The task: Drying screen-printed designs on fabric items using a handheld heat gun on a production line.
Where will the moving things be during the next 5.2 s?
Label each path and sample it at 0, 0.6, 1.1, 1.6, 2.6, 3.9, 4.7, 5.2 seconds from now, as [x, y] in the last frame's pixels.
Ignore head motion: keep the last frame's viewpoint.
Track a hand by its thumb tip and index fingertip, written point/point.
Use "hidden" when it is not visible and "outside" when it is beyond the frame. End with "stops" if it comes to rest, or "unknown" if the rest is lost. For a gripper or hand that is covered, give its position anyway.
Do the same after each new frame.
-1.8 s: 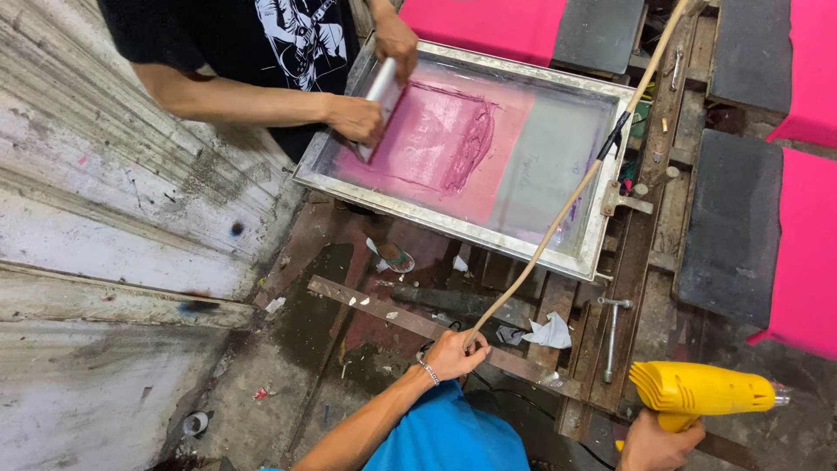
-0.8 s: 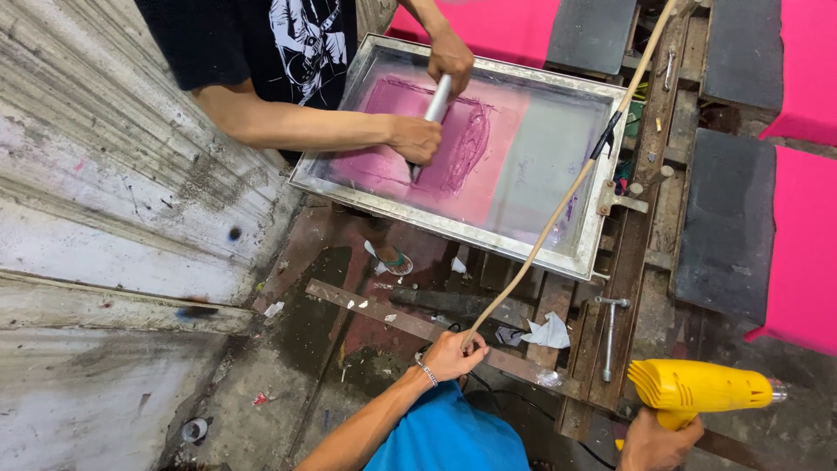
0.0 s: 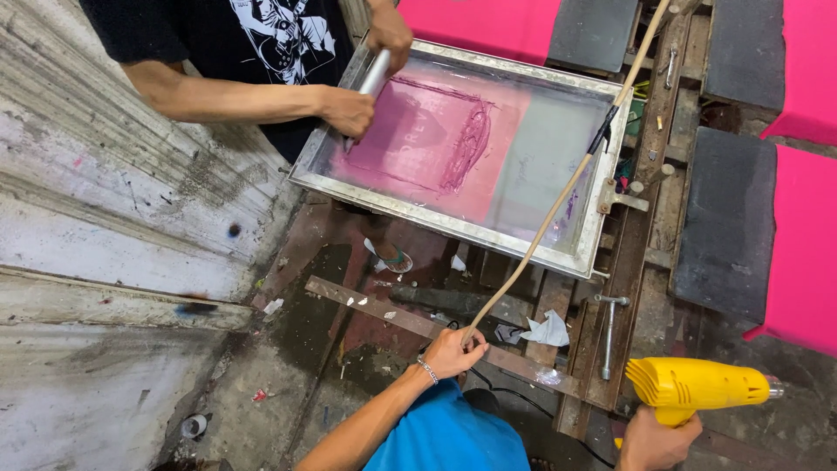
beige and black power cord: [526, 260] [527, 261] [525, 263] [528, 261] [538, 263] [540, 254] [535, 256] [491, 254]
left hand: [485, 346]/[481, 347] [485, 346]/[481, 347] [485, 347]/[481, 347] [486, 346]/[482, 346] [486, 344]/[483, 344] [486, 339]/[482, 343] [488, 340]/[480, 343] [440, 348]/[440, 353]
right hand: [650, 409]/[686, 414] [649, 410]/[686, 415] [652, 410]/[686, 414] [654, 406]/[684, 414] [671, 393]/[679, 411] [663, 392]/[674, 405] [660, 397]/[668, 409] unknown

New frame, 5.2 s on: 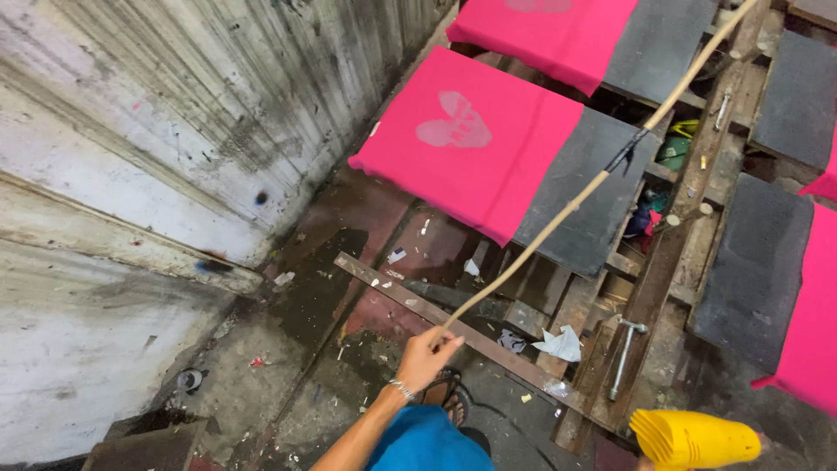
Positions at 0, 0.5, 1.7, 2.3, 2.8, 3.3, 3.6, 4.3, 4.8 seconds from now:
yellow heat gun: [690, 420] [693, 430] [409, 110] [415, 82] [416, 69] [406, 63] [410, 65] [431, 63] [429, 56]
beige and black power cord: [523, 256] [398, 205] [285, 51] outside outside outside outside outside outside
left hand: [459, 339]/[458, 344] [330, 287]/[334, 297] [244, 62]/[218, 74] outside/[309, 0] outside outside outside outside outside

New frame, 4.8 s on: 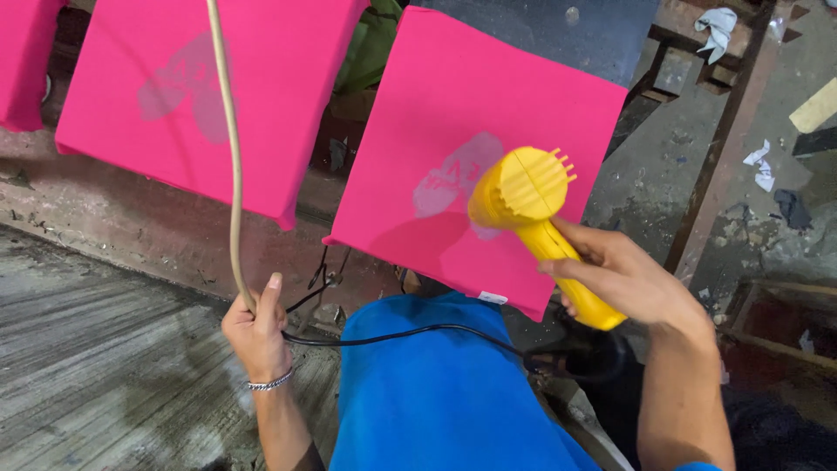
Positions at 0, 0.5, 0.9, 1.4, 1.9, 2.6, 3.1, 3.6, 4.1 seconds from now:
yellow heat gun: [528, 207] [548, 202] [555, 207] [564, 177] [568, 177] [558, 135] [542, 145] [534, 125] [540, 124]
beige and black power cord: [235, 235] [242, 232] [242, 232] [232, 238] [232, 242] [238, 243] [233, 250] stops
left hand: [276, 278]/[264, 320] [285, 276]/[270, 318] [284, 279]/[273, 321] [278, 286]/[264, 330] [281, 289]/[265, 331] [283, 293]/[268, 338] [282, 297]/[267, 341] stops
right hand: [543, 263]/[523, 225] [559, 268]/[542, 223] [565, 276]/[548, 230] [569, 248]/[555, 199] [574, 240]/[560, 199] [562, 203]/[546, 163] [553, 199]/[535, 176] [539, 182]/[526, 153] [544, 183]/[533, 159]

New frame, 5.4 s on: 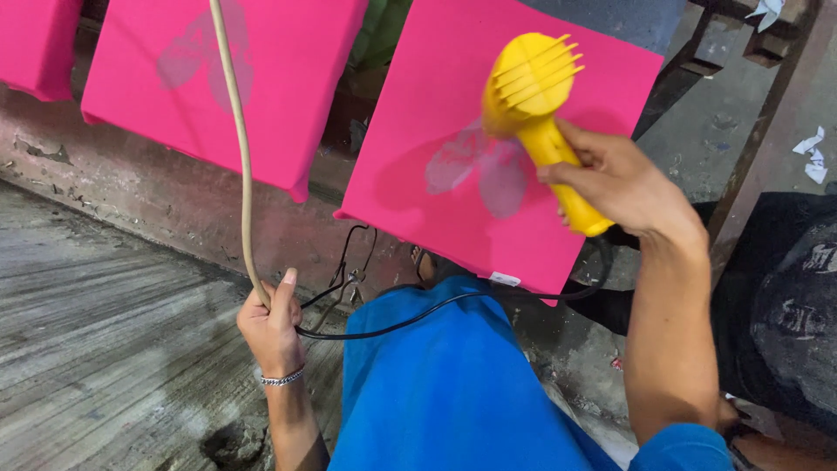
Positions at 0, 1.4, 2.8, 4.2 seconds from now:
yellow heat gun: [534, 109] [498, 166] [562, 179] [485, 119]
beige and black power cord: [246, 228] [253, 219] [231, 201] [241, 212]
left hand: [291, 272]/[285, 313] [295, 265]/[286, 306] [241, 269]/[266, 298] [250, 275]/[272, 310]
right hand: [542, 173]/[546, 125] [499, 213]/[487, 177] [577, 233]/[561, 192] [504, 182]/[494, 138]

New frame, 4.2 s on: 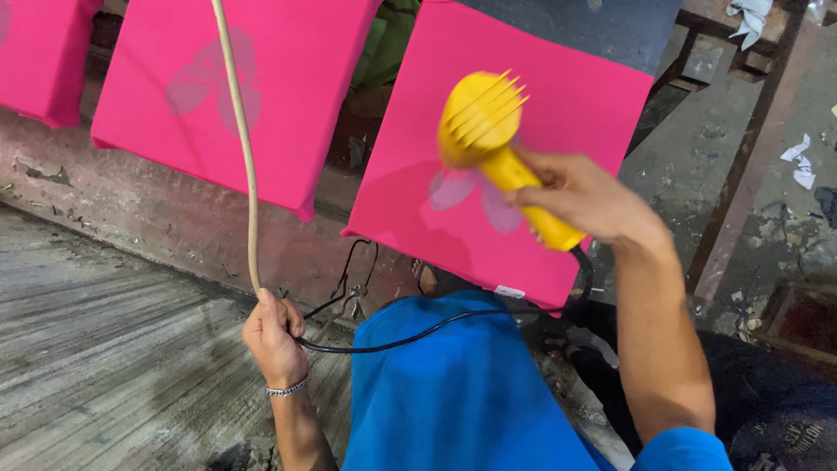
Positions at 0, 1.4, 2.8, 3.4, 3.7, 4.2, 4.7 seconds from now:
yellow heat gun: [489, 140] [565, 127] [506, 148] [233, 92] [191, 87] [183, 79] [171, 72]
beige and black power cord: [252, 233] [254, 230] [210, 236] [43, 201] outside outside outside
left hand: [262, 294]/[283, 329] [262, 290]/[283, 327] [231, 281]/[236, 322] [40, 253]/[74, 287] outside/[6, 256] outside outside
right hand: [510, 200]/[497, 158] [578, 190]/[567, 143] [536, 210]/[514, 180] [257, 142]/[268, 98] [203, 137]/[225, 92] [181, 125]/[209, 91] [165, 114]/[198, 85]

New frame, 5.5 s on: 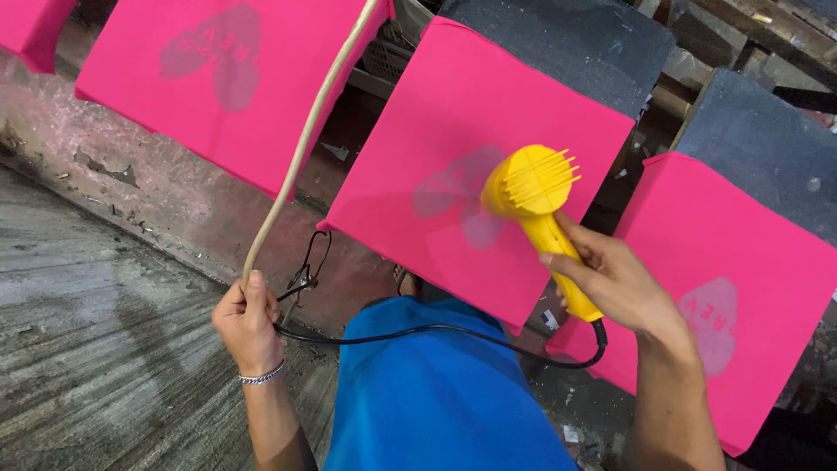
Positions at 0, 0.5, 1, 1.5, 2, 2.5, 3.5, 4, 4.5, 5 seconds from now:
yellow heat gun: [534, 200] [534, 199] [478, 205] [449, 191] [460, 183] [482, 186] [481, 163] [528, 157] [538, 157] [381, 102]
beige and black power cord: [271, 218] [267, 221] [252, 237] [248, 245] [249, 245] [258, 240] [259, 233] [272, 222] [267, 222] [185, 202]
left hand: [255, 273]/[266, 310] [249, 276]/[260, 314] [239, 290]/[254, 327] [234, 299]/[248, 339] [233, 300]/[248, 339] [239, 296]/[252, 334] [241, 288]/[256, 326] [252, 283]/[260, 321] [251, 281]/[261, 319] [164, 263]/[189, 281]
right hand: [545, 263]/[534, 220] [546, 261]/[534, 217] [506, 257]/[501, 208] [480, 246]/[471, 197] [489, 240]/[482, 190] [505, 237]/[503, 188] [504, 213]/[509, 169] [539, 213]/[547, 167] [556, 213]/[553, 169] [412, 172]/[409, 114]

